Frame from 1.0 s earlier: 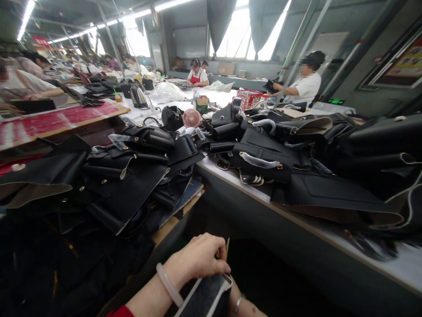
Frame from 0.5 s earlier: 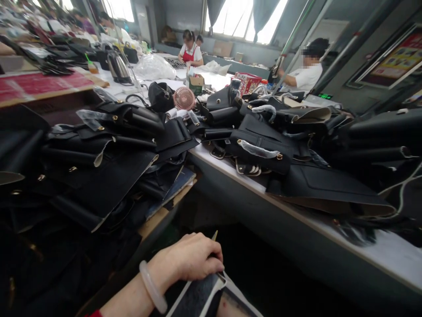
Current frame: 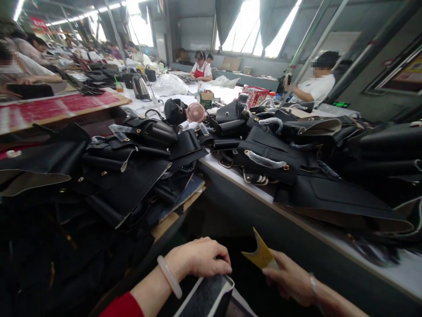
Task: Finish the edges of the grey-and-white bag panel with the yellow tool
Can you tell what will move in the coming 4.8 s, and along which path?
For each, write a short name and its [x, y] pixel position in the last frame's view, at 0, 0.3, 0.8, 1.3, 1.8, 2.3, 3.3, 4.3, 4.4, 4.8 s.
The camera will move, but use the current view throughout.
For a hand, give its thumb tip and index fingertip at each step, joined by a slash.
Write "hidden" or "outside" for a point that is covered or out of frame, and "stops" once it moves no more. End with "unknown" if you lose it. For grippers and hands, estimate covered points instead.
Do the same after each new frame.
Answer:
yellow notched edging tool: [262, 255] [247, 289] [241, 290] [238, 288] [233, 289] [229, 290] [260, 276] [235, 266] [232, 261] [208, 241]
left hand: [229, 273]/[230, 274] [229, 272]/[231, 273] [230, 269]/[231, 256] [227, 269]/[230, 259] [226, 268]/[229, 260] [225, 270]/[229, 258] [207, 248]/[214, 252] unknown
right hand: [264, 278]/[260, 267] [244, 293]/[252, 312] [236, 288]/[246, 308] [233, 289]/[243, 309] [225, 285]/[227, 315] [224, 286]/[220, 314] [247, 283]/[240, 306] [228, 265]/[217, 258] [226, 259]/[214, 258] [196, 246]/[200, 265]

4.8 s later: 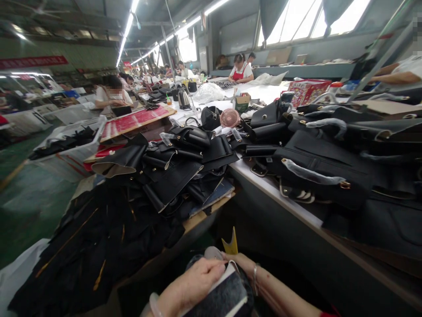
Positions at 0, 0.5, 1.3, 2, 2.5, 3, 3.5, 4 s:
yellow notched edging tool: [231, 247] [235, 250] [242, 255] [242, 258] [244, 261] [246, 271] [248, 288] [251, 294]
grey-and-white bag panel: [223, 296] [220, 300] [222, 292] [223, 291] [227, 286] [227, 294] [220, 308] [213, 311]
left hand: [225, 266]/[218, 285] [223, 265]/[220, 286] [222, 266]/[218, 235] [222, 263]/[226, 270] [224, 266]/[230, 269] [222, 268]/[228, 273] [225, 276]/[233, 279] [226, 273]/[239, 276]

